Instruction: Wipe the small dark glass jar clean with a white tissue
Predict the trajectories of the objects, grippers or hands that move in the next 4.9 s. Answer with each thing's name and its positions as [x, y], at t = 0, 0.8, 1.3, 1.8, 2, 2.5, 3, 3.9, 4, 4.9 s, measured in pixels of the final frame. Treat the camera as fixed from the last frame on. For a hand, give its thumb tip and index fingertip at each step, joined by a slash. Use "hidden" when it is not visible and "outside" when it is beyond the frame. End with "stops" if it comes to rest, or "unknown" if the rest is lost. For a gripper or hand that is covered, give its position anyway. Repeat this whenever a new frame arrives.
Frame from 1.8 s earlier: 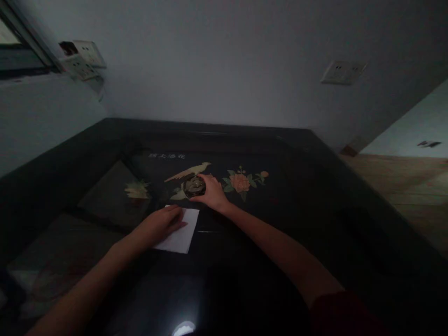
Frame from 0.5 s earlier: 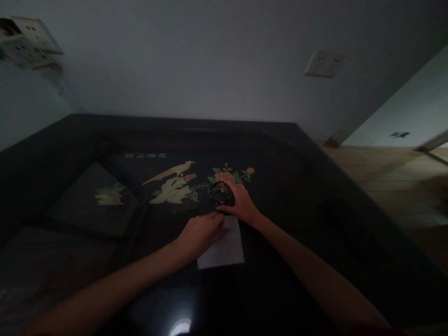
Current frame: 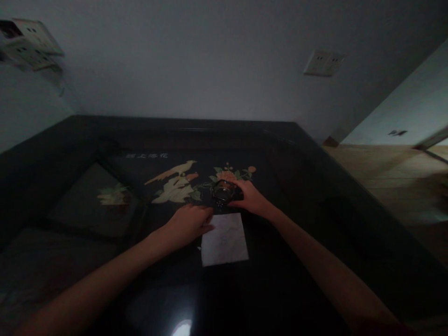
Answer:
small dark glass jar: [225, 193] [224, 195] [224, 195] [223, 193] [223, 193] [224, 195] [226, 195] [248, 222] [247, 222] hidden
white tissue: [224, 239] [225, 240] [225, 241] [226, 245] [225, 222] [187, 177] [195, 181] [213, 214] [213, 215] [236, 234]
left hand: [212, 226]/[207, 225] [211, 216]/[206, 216] [215, 223]/[210, 212] [220, 234]/[218, 233] [220, 219]/[218, 217] [183, 174]/[185, 171] [190, 180]/[195, 174] [213, 198]/[215, 197] [213, 198]/[214, 199] [214, 237]/[240, 235]
right hand: [229, 205]/[225, 181] [225, 210]/[228, 178] [220, 212]/[225, 179] [217, 206]/[225, 181] [219, 204]/[226, 182] [219, 209]/[225, 183] [221, 214]/[228, 179] [262, 232]/[252, 205] [262, 233]/[249, 204] [262, 216]/[244, 214]

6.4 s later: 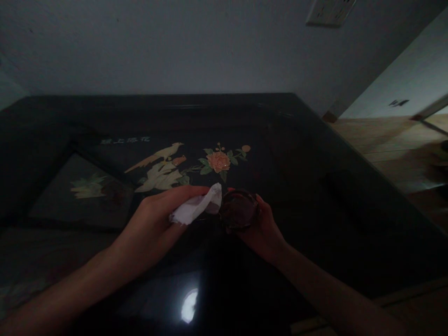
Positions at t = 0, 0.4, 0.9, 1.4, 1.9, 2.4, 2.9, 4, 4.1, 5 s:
white tissue: [198, 205] [201, 219] [225, 239] [220, 242] [223, 245] [224, 243] [224, 241] [224, 245] [223, 248] [218, 240]
left hand: [191, 210]/[210, 196] [195, 217]/[215, 201] [221, 243]/[237, 235] [223, 242]/[235, 240] [212, 256]/[242, 241] [219, 247]/[241, 236] [207, 243]/[239, 231] [213, 241]/[236, 230] [213, 242]/[234, 232] [219, 243]/[232, 235]
right hand: [252, 193]/[232, 192] [251, 193]/[229, 192] [245, 201]/[225, 197] [243, 206]/[223, 201] [243, 210]/[224, 199] [246, 208]/[227, 199] [248, 202]/[230, 197] [245, 204]/[230, 198] [244, 205]/[229, 200] [242, 208]/[226, 201]

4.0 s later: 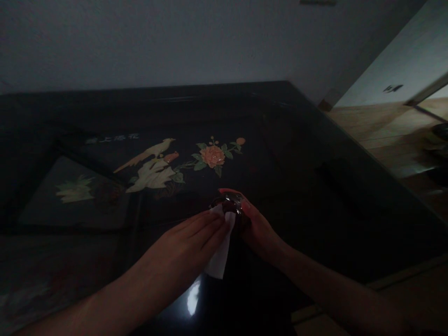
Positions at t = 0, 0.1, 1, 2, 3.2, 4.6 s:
small dark glass jar: [230, 207] [230, 208] [233, 208] [233, 212] [231, 215] [227, 216]
white tissue: [220, 243] [218, 245] [213, 237] [210, 239] [212, 249] [213, 248]
left hand: [208, 240]/[232, 226] [208, 240]/[230, 228] [214, 240]/[228, 232] [213, 245]/[232, 236] [217, 248]/[231, 240] [220, 255]/[237, 239]
right hand: [240, 199]/[224, 194] [239, 200]/[223, 196] [237, 204]/[220, 197] [238, 202]/[219, 201] [236, 200]/[216, 211] [233, 202]/[216, 206]

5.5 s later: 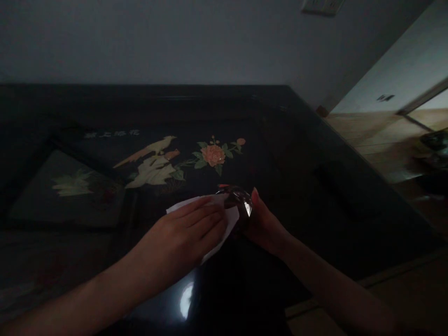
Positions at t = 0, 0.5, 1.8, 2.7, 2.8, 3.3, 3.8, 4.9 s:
small dark glass jar: [236, 204] [230, 212] [232, 208] [233, 206] [233, 205] [211, 173] [207, 163] [206, 166]
white tissue: [212, 224] [222, 241] [226, 238] [230, 240] [230, 237] [200, 197] [211, 186] [211, 189]
left hand: [211, 231]/[232, 225] [228, 243]/[243, 245] [229, 253]/[246, 234] [230, 258]/[247, 226] [226, 255]/[249, 230] [208, 203]/[218, 190] [210, 194]/[223, 182] [209, 196]/[225, 186]
right hand: [250, 187]/[222, 191] [251, 198]/[223, 193] [251, 191]/[225, 194] [249, 186]/[221, 192] [250, 186]/[223, 192] [222, 153]/[198, 162] [223, 147]/[200, 156] [219, 148]/[198, 160]

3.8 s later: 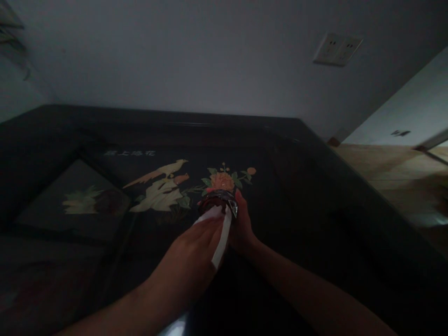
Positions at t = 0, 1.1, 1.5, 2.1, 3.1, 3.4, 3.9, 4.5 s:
white tissue: [219, 231] [219, 234] [204, 229] [215, 232] [216, 235] [215, 236] [214, 234] [220, 235]
left hand: [218, 242]/[233, 227] [216, 243]/[234, 231] [198, 237]/[215, 220] [219, 235]/[231, 233] [208, 246]/[232, 236] [203, 241]/[223, 226] [202, 240]/[219, 226] [207, 245]/[227, 232]

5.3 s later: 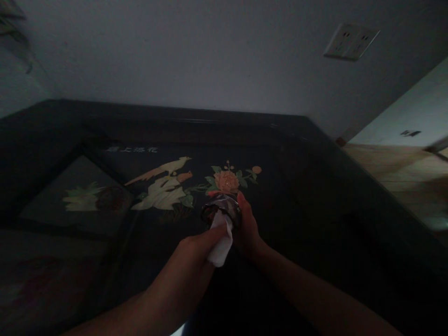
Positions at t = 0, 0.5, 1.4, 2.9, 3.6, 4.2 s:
left hand: [214, 253]/[235, 247] [208, 244]/[223, 223] [214, 252]/[232, 243] [208, 241]/[226, 225] [218, 257]/[236, 232] [210, 244]/[225, 226]

